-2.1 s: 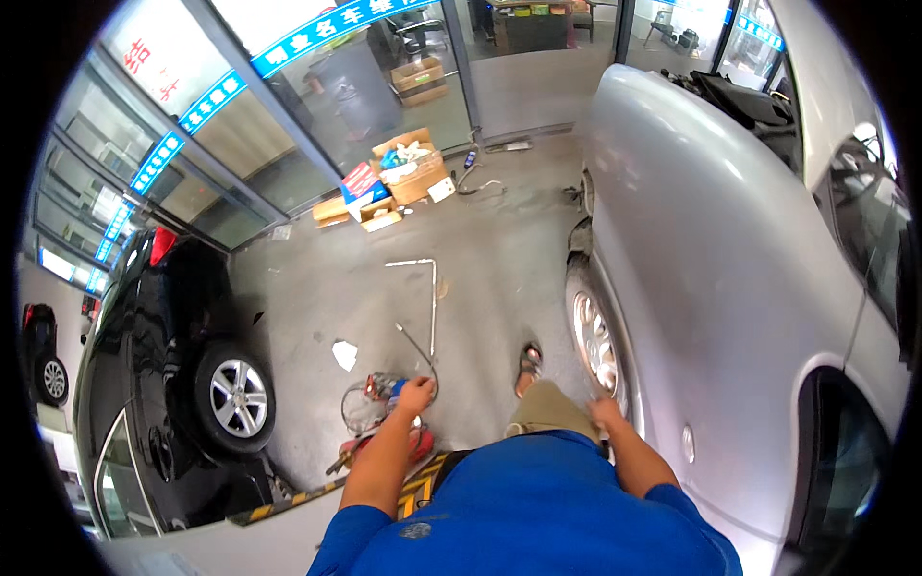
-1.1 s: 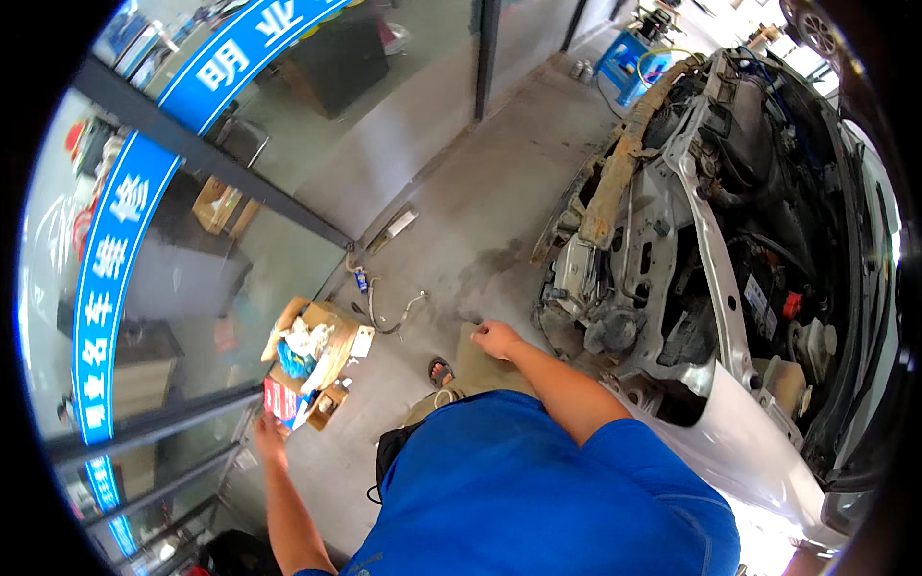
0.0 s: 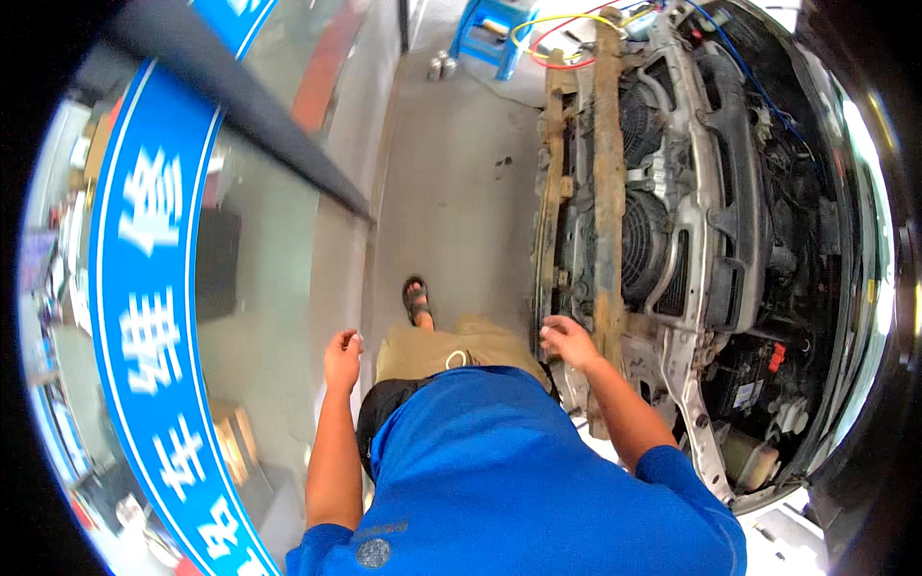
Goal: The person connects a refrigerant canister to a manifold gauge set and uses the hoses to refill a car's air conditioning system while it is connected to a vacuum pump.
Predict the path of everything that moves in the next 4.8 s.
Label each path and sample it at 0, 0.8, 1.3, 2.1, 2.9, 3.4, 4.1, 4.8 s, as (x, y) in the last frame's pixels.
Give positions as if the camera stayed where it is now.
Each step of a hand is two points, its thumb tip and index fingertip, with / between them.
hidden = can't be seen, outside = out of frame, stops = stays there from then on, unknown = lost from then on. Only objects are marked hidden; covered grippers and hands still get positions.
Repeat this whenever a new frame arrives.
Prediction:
silver refrigerant canister: hidden (638, 26) (638, 26) (638, 26) (632, 5) outside outside outside
yellow hose with red-knobbed can tap: (555, 20) (555, 20) (555, 20) (555, 20) (575, 2) outside outside outside
left hand: (356, 337)/(355, 333) (400, 98)/(396, 104) (431, 30)/(426, 35) (433, 8)/(428, 15) outside outside outside outside
right hand: (545, 328)/(546, 322) (540, 168)/(539, 174) (523, 91)/(525, 103) (551, 42)/(553, 51) (616, 8)/(640, 19) outside outside outside

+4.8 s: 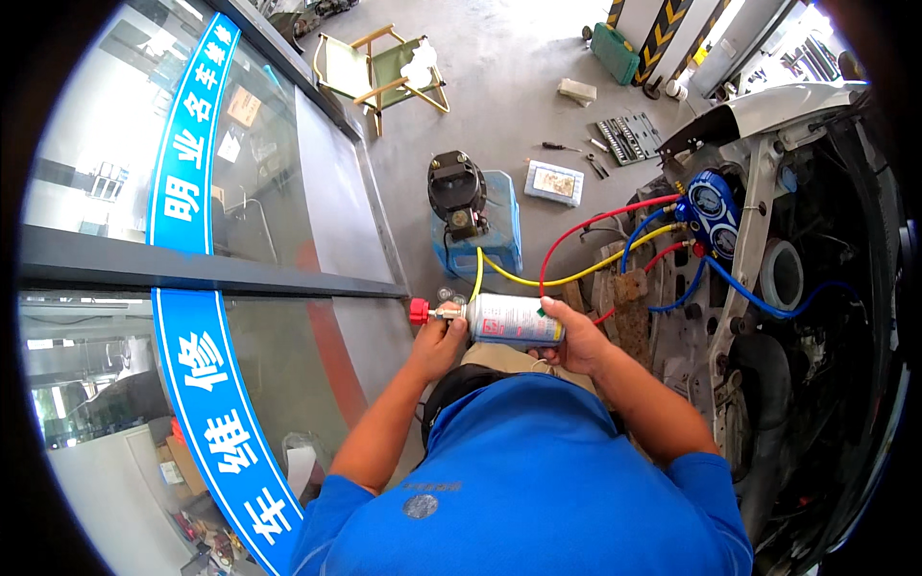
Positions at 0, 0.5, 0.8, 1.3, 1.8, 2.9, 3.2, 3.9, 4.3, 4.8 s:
silver refrigerant canister: (514, 320) (506, 349) (486, 343) (480, 335) (467, 341) (506, 327) (504, 332) (542, 356) (632, 371) (612, 367)
yellow hose with red-knobbed can tap: (444, 312) (437, 342) (420, 323) (412, 315) (407, 314) (444, 288) (438, 289) (486, 282) (610, 326) (593, 312)
left hand: (460, 318)/(465, 320) (450, 339)/(464, 358) (425, 318)/(449, 339) (424, 308)/(444, 309) (419, 307)/(440, 313) (457, 283)/(477, 294) (455, 285)/(472, 293) (521, 303)/(504, 309) (626, 360)/(614, 338) (610, 347)/(598, 334)
right hand: (545, 301)/(525, 318) (547, 324)/(513, 347) (517, 361)/(525, 317) (501, 349)/(503, 333) (479, 357)/(497, 320) (512, 366)/(525, 313) (506, 349)/(530, 308) (535, 379)/(531, 335) (599, 385)/(642, 347) (586, 381)/(608, 340)

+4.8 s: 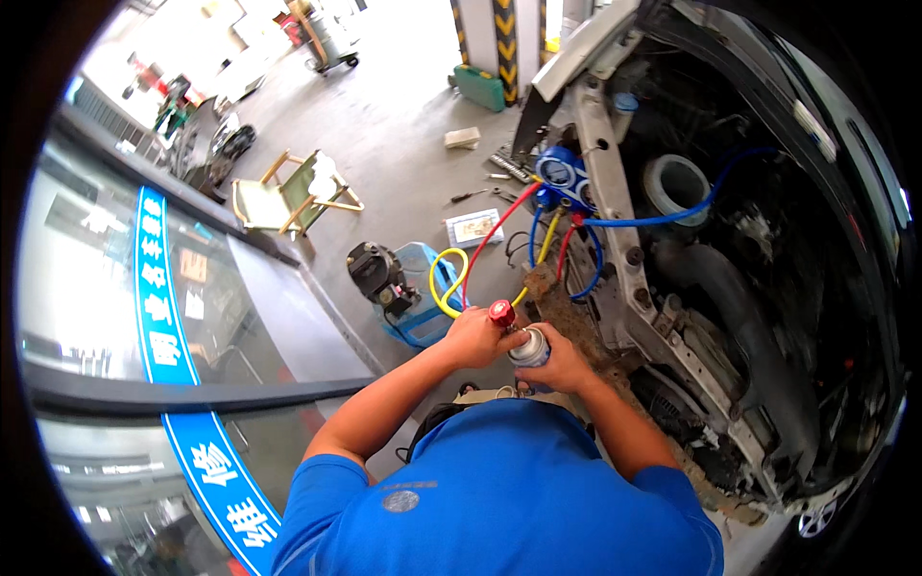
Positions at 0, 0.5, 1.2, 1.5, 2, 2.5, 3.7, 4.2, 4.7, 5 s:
silver refrigerant canister: (530, 353) (497, 362) (484, 334) (465, 368) (461, 392) (457, 389) (518, 423) (529, 400) (504, 355) (504, 355)
yellow hose with red-knobbed can tap: (504, 317) (463, 324) (431, 304) (418, 335) (429, 354) (413, 346) (437, 388) (482, 423) (496, 427) (501, 432)
left hand: (523, 338)/(511, 332) (486, 345)/(475, 339) (451, 302)/(458, 318) (429, 330)/(436, 351) (431, 340)/(440, 367) (407, 329)/(421, 358) (413, 390)/(443, 391) (479, 424)/(489, 418) (495, 428)/(502, 420) (498, 434)/(510, 426)
right hand: (518, 375)/(527, 334) (499, 384)/(478, 348) (476, 360)/(484, 314) (460, 391)/(467, 347) (454, 412)/(469, 372) (448, 410)/(458, 368) (520, 440)/(526, 407) (531, 407)/(540, 389) (530, 373)/(537, 360) (575, 414)/(581, 412)

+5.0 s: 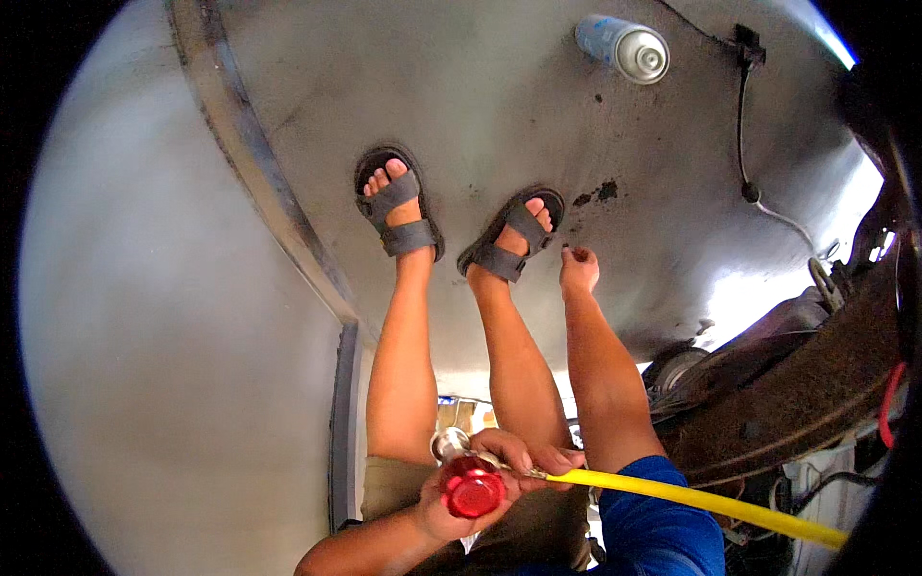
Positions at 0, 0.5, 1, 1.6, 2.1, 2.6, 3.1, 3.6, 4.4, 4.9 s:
yellow hose with red-knobbed can tap: (465, 469) (453, 445) outside hidden hidden hidden hidden hidden hidden hidden
left hand: (445, 461)/(517, 472) (454, 440)/(508, 455) outside unknown
right hand: (565, 249)/(574, 252) (560, 249)/(567, 248) (559, 391)/(565, 376) unknown

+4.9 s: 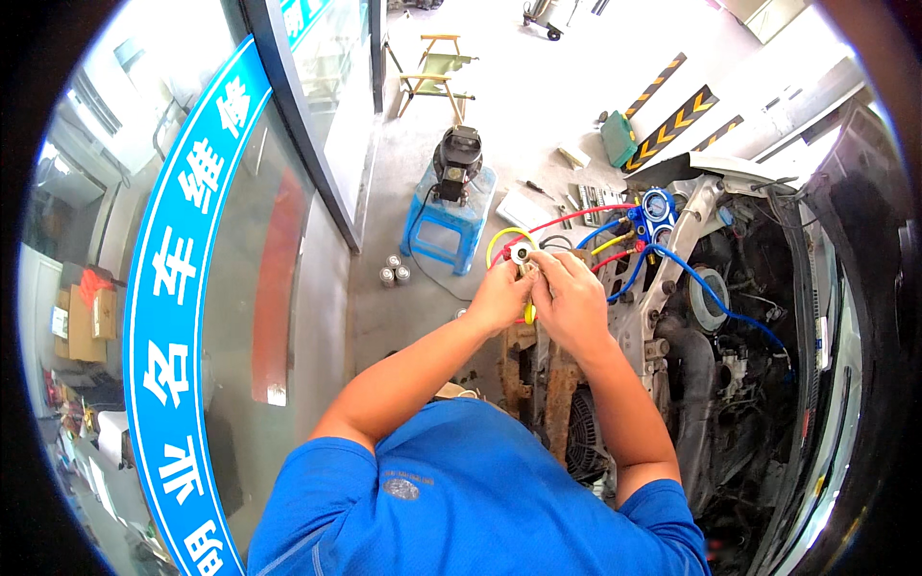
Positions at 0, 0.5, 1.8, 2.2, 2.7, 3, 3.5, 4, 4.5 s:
silver refrigerant canister: (402, 275) (402, 275) (402, 275) (408, 278) (475, 299) (477, 344) (511, 343) (529, 309) (520, 299)
yellow hose with red-knobbed can tap: (519, 255) (479, 235) (392, 258) (394, 258) (454, 206) (482, 227) (509, 271) (512, 241) (516, 230)
left hand: (538, 273)/(540, 274) (498, 254)/(505, 257) (394, 258)/(407, 259) (396, 257)/(412, 259) (445, 196)/(479, 206) (483, 216)/(510, 229) (517, 264)/(533, 281) (519, 257)/(532, 265) (523, 244)/(532, 262)
right hand: (540, 278)/(538, 256) (485, 257)/(489, 230) (408, 294)/(420, 275) (410, 291)/(415, 275) (483, 300)/(486, 294) (511, 335)/(467, 327) (480, 382)/(537, 335) (496, 343)/(537, 311) (490, 313)/(518, 295)

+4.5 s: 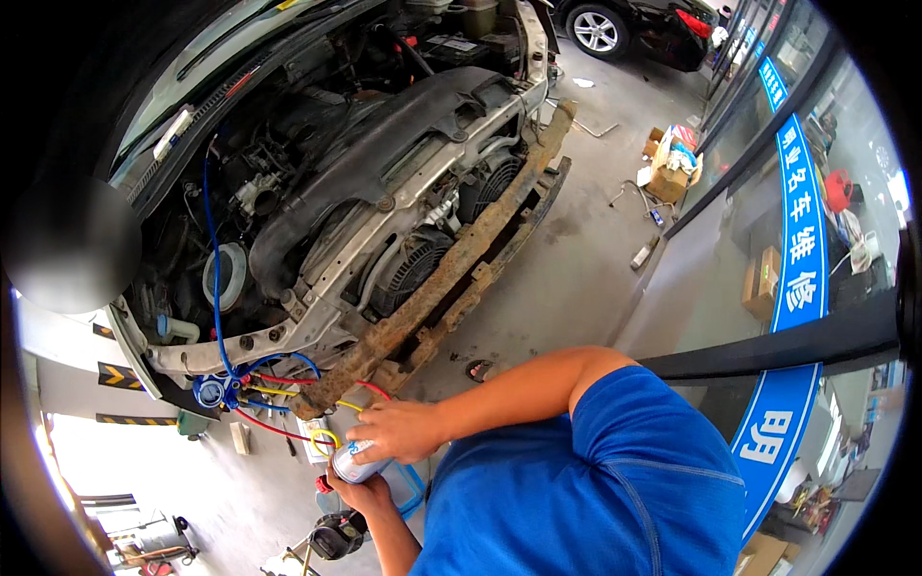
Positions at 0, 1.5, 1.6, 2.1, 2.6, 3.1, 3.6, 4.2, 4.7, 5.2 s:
silver refrigerant canister: (360, 458) (374, 470) (372, 475) (378, 468) (365, 466) (360, 462) (348, 464) (376, 472) (384, 470) (371, 467)
yellow hose with red-knobbed can tap: (327, 481) (345, 489) (345, 490) (337, 495) (335, 496) (332, 493) (335, 495) stops
left hand: (329, 468)/(332, 449) (346, 477)/(339, 463) (345, 477)/(339, 463) (336, 485)/(328, 467) stops
right hand: (389, 462)/(359, 461) (408, 459)/(372, 439) (415, 460)/(373, 447) (391, 445)/(395, 444) (400, 460)/(379, 434) (386, 446)/(381, 431) (389, 452)/(351, 419) (403, 464)/(375, 438) stops

